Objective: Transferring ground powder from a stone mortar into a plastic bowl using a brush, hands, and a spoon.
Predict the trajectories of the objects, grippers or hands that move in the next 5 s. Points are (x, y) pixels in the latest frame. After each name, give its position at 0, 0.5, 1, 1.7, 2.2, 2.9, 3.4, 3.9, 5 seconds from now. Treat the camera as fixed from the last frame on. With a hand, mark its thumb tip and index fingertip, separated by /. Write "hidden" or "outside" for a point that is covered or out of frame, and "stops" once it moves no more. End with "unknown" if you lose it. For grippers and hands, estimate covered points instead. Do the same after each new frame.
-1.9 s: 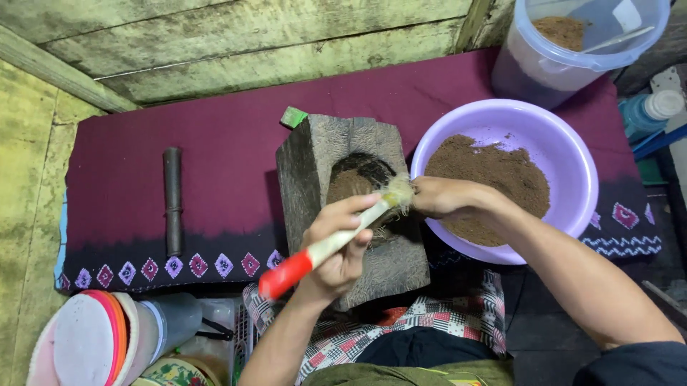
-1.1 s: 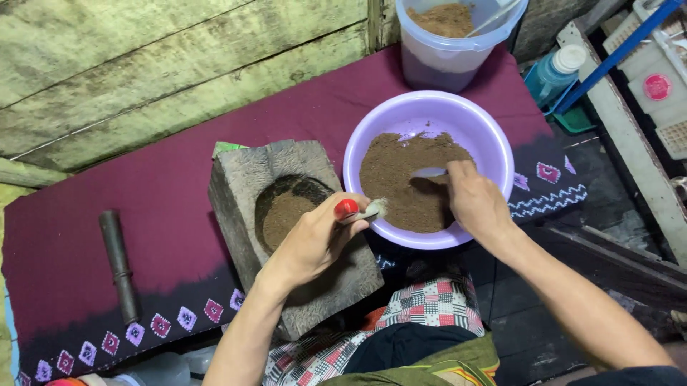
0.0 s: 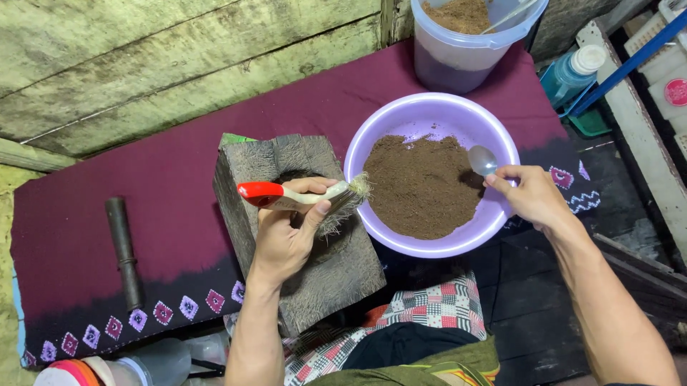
paintbrush with red-tipped handle: (311, 199) (310, 205) (323, 236) (330, 225) (296, 199) (201, 251) (223, 218) (254, 212) (257, 208)
metal spoon: (494, 170) (506, 163) (381, 205) (395, 200) (388, 202) hidden hidden hidden (356, 207)
left hand: (329, 206)/(324, 189) (326, 211)/(322, 194) (339, 252)/(337, 232) (349, 232)/(333, 244) (308, 204)/(288, 201) (212, 229)/(208, 236) (237, 202)/(234, 194) (250, 202)/(258, 188) (256, 213)/(260, 195)
right hand: (492, 182)/(492, 184) (503, 173)/(507, 170) (388, 212)/(382, 212) (402, 203)/(395, 209) (392, 207)/(387, 211) (304, 197)/(287, 193) (328, 217)/(304, 203) (336, 208)/(332, 205) (318, 198)/(311, 193)

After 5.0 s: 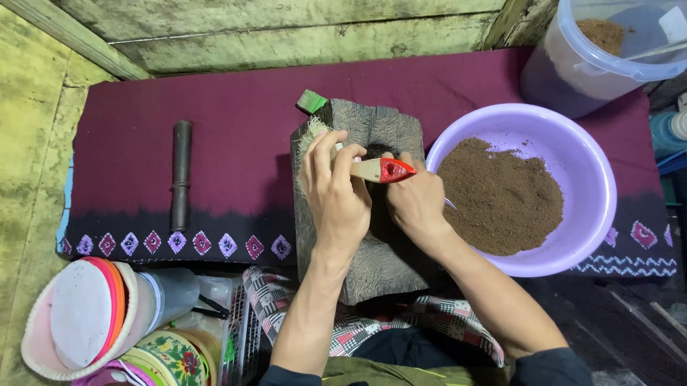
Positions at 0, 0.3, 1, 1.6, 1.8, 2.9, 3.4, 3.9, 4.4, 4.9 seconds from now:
metal spoon: (435, 197) (427, 201) (432, 247) (425, 203) (433, 227) hidden (433, 250) (424, 198) (428, 200) (432, 203)
right hand: (399, 176)/(392, 169) (393, 189)/(387, 185) (399, 231)/(390, 225) (389, 180)/(386, 172) (404, 211)/(396, 204) (395, 205)/(386, 195) (401, 233)/(390, 227) (387, 177)/(381, 174) (408, 223)/(403, 218) (400, 180)/(392, 177)

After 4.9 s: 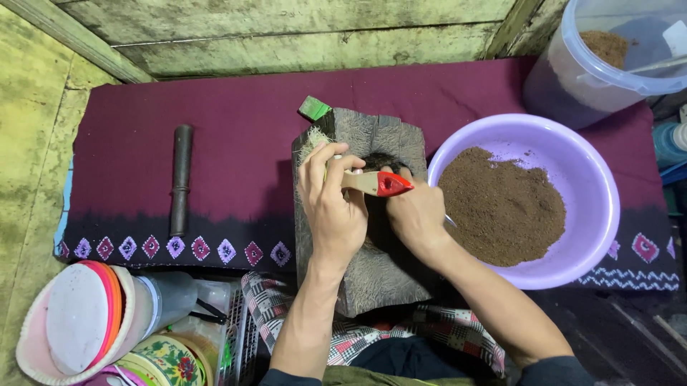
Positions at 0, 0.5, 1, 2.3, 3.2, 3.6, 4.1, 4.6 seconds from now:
paintbrush with red-tipped handle: (350, 180) (350, 180) (346, 179) (339, 155) (330, 147) (329, 153) stops
metal spoon: (435, 211) (447, 235) (447, 245) hidden hidden (418, 217) (410, 200) (425, 259)
left hand: (357, 171)/(366, 167) (351, 175)/(364, 168) (349, 174)/(360, 166) (341, 164)/(334, 119) (338, 157)/(330, 111) (343, 155)/(330, 119) (343, 155)/(329, 118) (341, 162)/(329, 121)
right hand: (402, 187)/(394, 184) (415, 212)/(411, 204) (420, 223)/(409, 214) (391, 231)/(379, 225) (383, 217)/(376, 217) (379, 200)/(372, 193) (364, 187)/(370, 177) (388, 235)/(389, 226)

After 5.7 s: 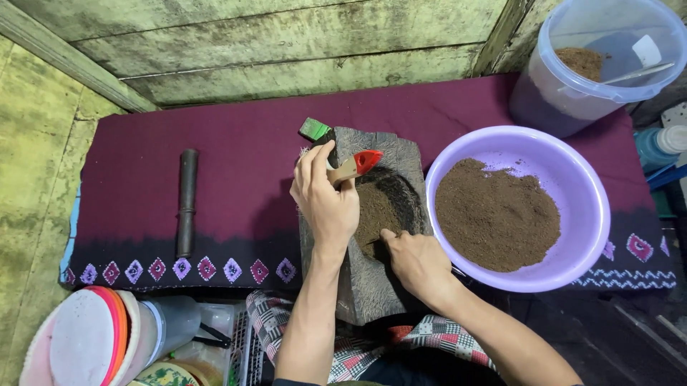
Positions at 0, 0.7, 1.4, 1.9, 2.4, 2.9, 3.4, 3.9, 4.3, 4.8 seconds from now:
metal spoon: (440, 264) (424, 232) (443, 243) (423, 220) (437, 261) hidden hidden hidden (402, 200) (411, 211)
right hand: (406, 247)/(393, 239) (397, 207)/(389, 203) (411, 230)/(401, 221) (388, 204)/(376, 193) (403, 249)/(385, 241) (403, 231)/(387, 227) (400, 190)/(389, 187) (400, 190)/(392, 185) (393, 192)/(394, 186) (374, 201)/(389, 200)

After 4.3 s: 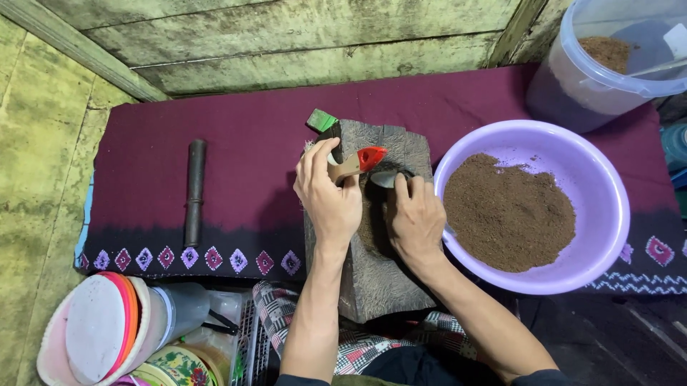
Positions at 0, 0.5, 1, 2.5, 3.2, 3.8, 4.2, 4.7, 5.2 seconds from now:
metal spoon: (408, 197) (417, 209) (417, 204) (420, 204) (420, 212) stops
right hand: (399, 189)/(401, 182) (380, 197)/(394, 196) (386, 192)/(395, 187) (389, 193)/(398, 195) (384, 204)/(395, 201) (380, 199)/(396, 201) (387, 194)/(398, 199) stops

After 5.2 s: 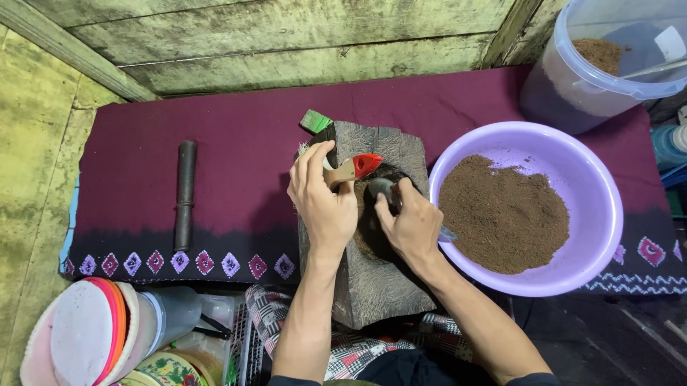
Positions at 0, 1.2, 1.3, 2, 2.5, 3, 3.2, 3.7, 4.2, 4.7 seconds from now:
right hand: (381, 196)/(395, 197) (373, 193)/(386, 195) (375, 194)/(388, 194) (367, 201)/(383, 193) (369, 197)/(384, 194) (377, 197)/(392, 198) (371, 200)/(388, 201) (380, 201)/(391, 201) stops

